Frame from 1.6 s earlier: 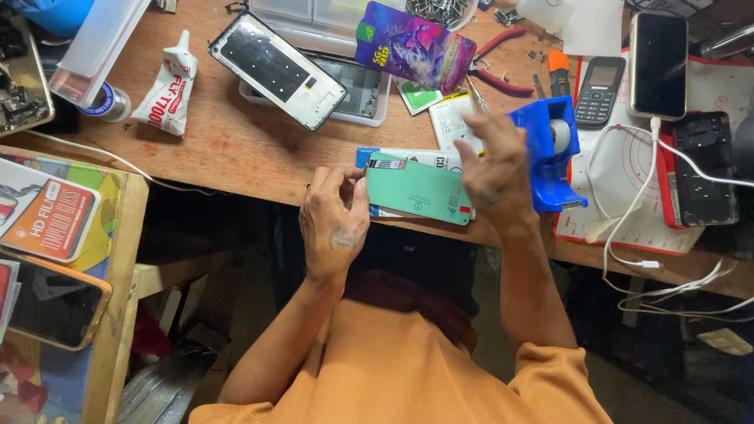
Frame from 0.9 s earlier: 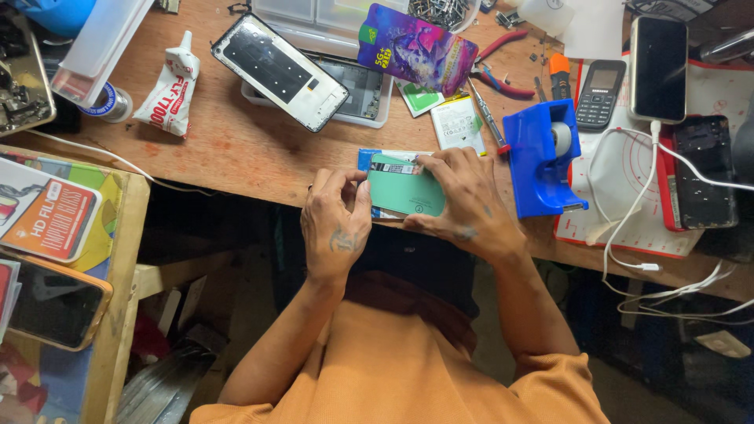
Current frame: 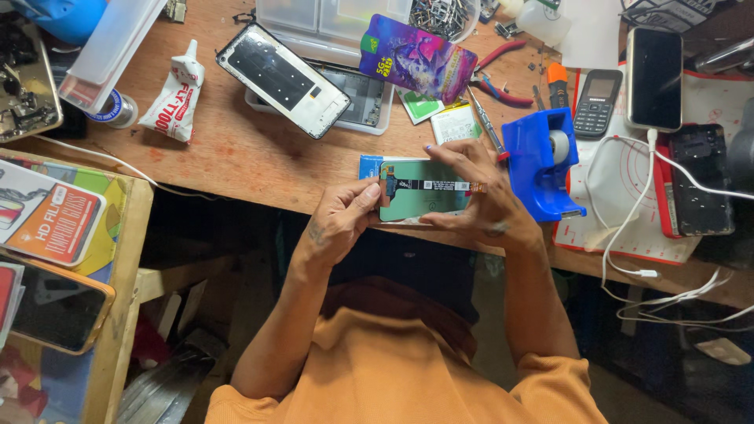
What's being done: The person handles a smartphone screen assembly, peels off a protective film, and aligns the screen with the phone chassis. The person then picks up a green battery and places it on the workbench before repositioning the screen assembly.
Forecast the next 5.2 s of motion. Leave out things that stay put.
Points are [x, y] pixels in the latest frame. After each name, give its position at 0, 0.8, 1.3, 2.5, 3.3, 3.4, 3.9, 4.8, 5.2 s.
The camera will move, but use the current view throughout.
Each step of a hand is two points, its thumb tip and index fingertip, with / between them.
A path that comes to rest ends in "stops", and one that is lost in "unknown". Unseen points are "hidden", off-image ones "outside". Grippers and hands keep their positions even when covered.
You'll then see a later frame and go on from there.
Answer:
left hand: [371, 187]/[389, 202] [372, 188]/[387, 200] [376, 188]/[391, 195] [381, 195]/[394, 191] stops
right hand: [426, 224]/[428, 147] [421, 180]/[429, 186] [420, 177]/[427, 181] [419, 180]/[429, 183] [417, 181]/[428, 182] [417, 180]/[428, 181] [418, 180]/[430, 183] [417, 181]/[431, 180] [417, 180]/[438, 150]

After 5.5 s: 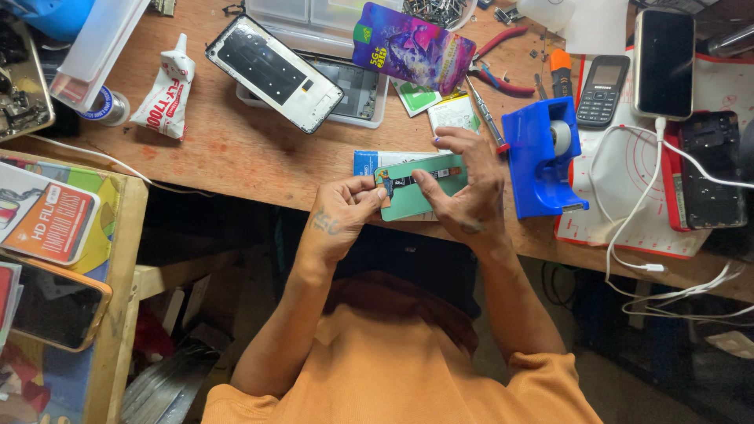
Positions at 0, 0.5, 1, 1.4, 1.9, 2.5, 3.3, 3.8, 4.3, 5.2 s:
right hand: [417, 173]/[437, 140] [394, 187]/[407, 157] [395, 186]/[407, 161] [395, 185]/[407, 161] [394, 185]/[406, 161] [387, 187]/[407, 165] [388, 187]/[404, 164] [390, 186]/[404, 164] [388, 185]/[404, 164] [399, 179]/[403, 161]

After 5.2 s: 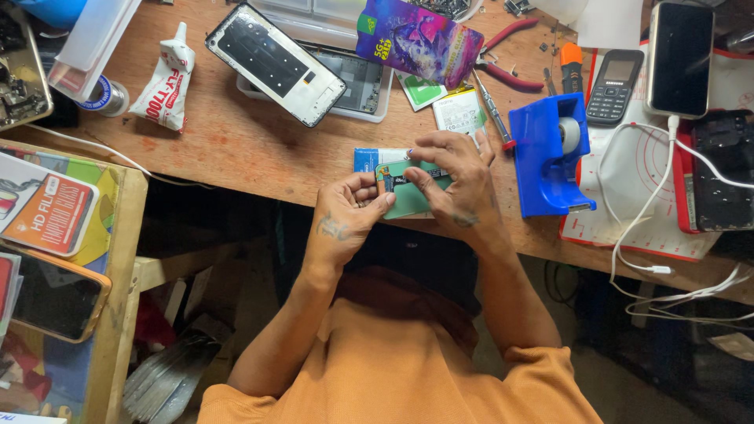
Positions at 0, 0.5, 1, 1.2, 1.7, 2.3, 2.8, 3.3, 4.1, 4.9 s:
phone screen assembly with green back: [426, 186] [425, 185] [432, 167] [432, 162] [432, 187] [430, 186] [429, 185] [427, 183] [423, 179] [417, 178]
clear protective film with red tab: hidden hidden [440, 165] [441, 160] [438, 180] [435, 176] [435, 175] [442, 174] [446, 168] [471, 163]
left hand: [393, 195]/[394, 178] [395, 192]/[394, 178] [385, 178]/[387, 170] [382, 179]/[383, 170] [419, 195]/[429, 181] [420, 193]/[425, 192] [421, 192]/[425, 192] [423, 190]/[425, 190] [420, 188]/[423, 183] [413, 187]/[420, 179]
right hand: [407, 175]/[412, 156] [410, 181]/[416, 158] [512, 148]/[523, 119] [488, 166]/[512, 124] [464, 154]/[474, 119] [452, 136]/[465, 119] [451, 134]/[463, 117] [455, 129]/[458, 115] [444, 126]/[458, 108] [499, 102]/[502, 98]

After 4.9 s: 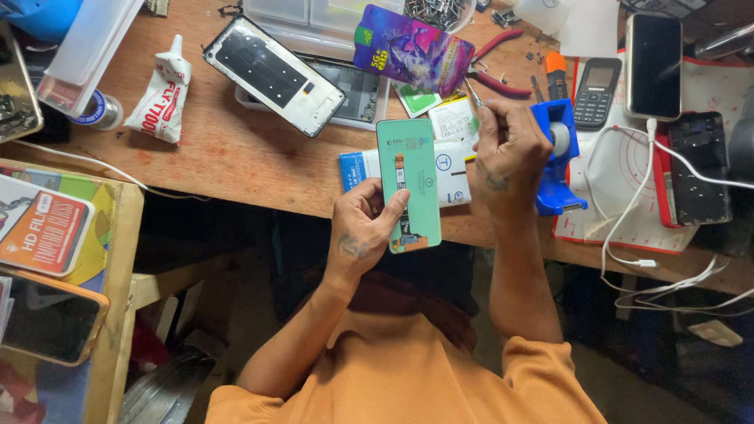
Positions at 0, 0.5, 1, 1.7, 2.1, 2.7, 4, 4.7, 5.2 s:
phone screen assembly with green back: [409, 185] [411, 157] [413, 167] [431, 148] [390, 113] [403, 115] [456, 172] [482, 157] [457, 166]
black and silver phone chassis: [275, 75] [275, 75] [275, 75] [275, 75] [286, 79] [290, 78] [360, 137] [378, 154] [378, 153]
left hand: [405, 193]/[411, 185] [408, 173]/[411, 170] [413, 176]/[412, 176] [189, 15]/[194, 19] [208, 18]/[230, 58] [204, 33]/[227, 24] [337, 167]/[324, 74] [361, 181]/[355, 87] [365, 186]/[352, 82]
right hand: [484, 110]/[488, 106] [465, 168]/[434, 173] [436, 185]/[429, 162] [473, 151]/[430, 139] [429, 115]/[390, 101] [442, 118]/[397, 102] [511, 166]/[451, 149] [482, 219]/[500, 147] [458, 227]/[481, 148]

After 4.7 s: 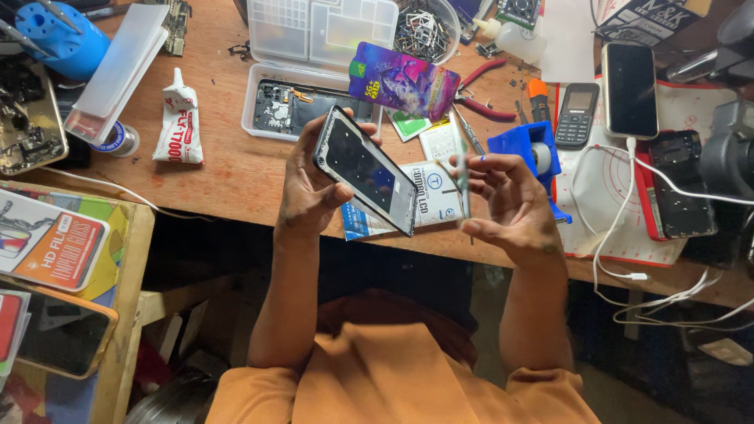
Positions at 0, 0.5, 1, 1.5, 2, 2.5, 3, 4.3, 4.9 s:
phone screen assembly with green back: [461, 171] [438, 180] [438, 181] [438, 183] [438, 181] [427, 172] [443, 161] [404, 166] [396, 170]
black and silver phone chassis: [365, 170] [364, 168] [375, 171] [376, 173] [383, 175] [391, 177] [393, 175] [386, 174] [381, 175]
left hand: [350, 193]/[345, 113] [353, 197]/[342, 109] [367, 203]/[350, 113] [367, 208]/[349, 116] [372, 208]/[356, 118] [388, 210]/[363, 124] [401, 210]/[368, 125] [395, 207]/[362, 125] [395, 209]/[362, 128]
right hand: [463, 227]/[476, 162] [442, 236]/[459, 163] [445, 236]/[463, 164] [445, 237]/[461, 167] [450, 235]/[461, 161] [439, 228]/[451, 151] [448, 218]/[450, 140] [425, 230]/[430, 146] [417, 230]/[426, 148]

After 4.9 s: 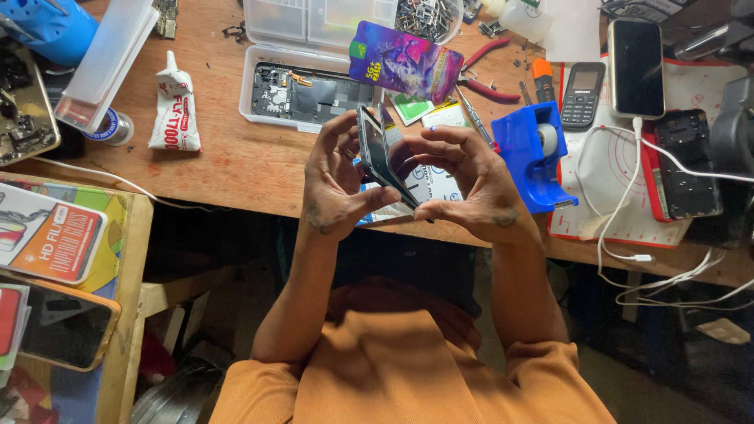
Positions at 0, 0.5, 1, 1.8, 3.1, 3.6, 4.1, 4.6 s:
phone screen assembly with green back: [398, 157] [393, 154] [384, 151] [369, 151] [368, 157] stops
black and silver phone chassis: [383, 163] [373, 156] [359, 149] [363, 158] [362, 165] stops
left hand: [397, 198]/[361, 113] [395, 195]/[364, 113] [386, 187]/[360, 107] [349, 176]/[337, 100] [348, 176]/[328, 93] [346, 177]/[330, 95] [344, 179]/[331, 95] [346, 183]/[328, 88]
right hand: [420, 219]/[429, 134] [414, 216]/[424, 132] [405, 210]/[417, 131] [445, 170]/[415, 155] [420, 183]/[394, 157] [421, 182]/[393, 161] [419, 185]/[396, 164] [417, 187]/[396, 165]

